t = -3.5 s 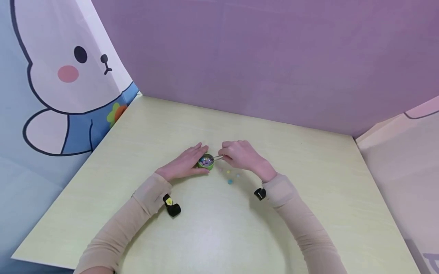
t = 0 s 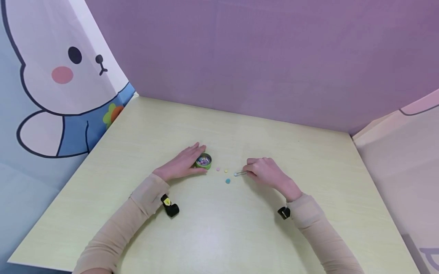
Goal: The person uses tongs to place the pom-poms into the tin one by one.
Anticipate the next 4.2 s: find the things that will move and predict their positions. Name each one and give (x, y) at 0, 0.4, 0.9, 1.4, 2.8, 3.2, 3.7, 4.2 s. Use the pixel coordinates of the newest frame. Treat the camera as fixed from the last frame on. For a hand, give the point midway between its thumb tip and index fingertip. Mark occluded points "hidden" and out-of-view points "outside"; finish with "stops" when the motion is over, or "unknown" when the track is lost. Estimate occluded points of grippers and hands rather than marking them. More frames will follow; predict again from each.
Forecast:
metal tweezers: (241, 173) (241, 172) (237, 167) (232, 164) (216, 158) (213, 158) stops
light blue pom-pom: (236, 174) (235, 173) (231, 167) (226, 165) (209, 160) (206, 160) stops
right hand: (245, 173) (245, 171) (242, 166) (236, 164) (220, 158) (217, 158) stops

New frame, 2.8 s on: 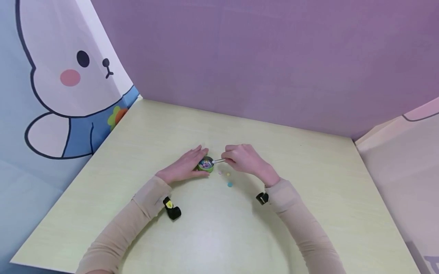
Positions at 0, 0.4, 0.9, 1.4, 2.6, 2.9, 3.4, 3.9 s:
metal tweezers: (219, 161) (217, 161) (215, 162) (216, 162) (229, 162) (233, 166) (234, 170) hidden
right hand: (223, 160) (220, 160) (219, 161) (219, 161) (234, 162) (238, 166) (239, 170) unknown

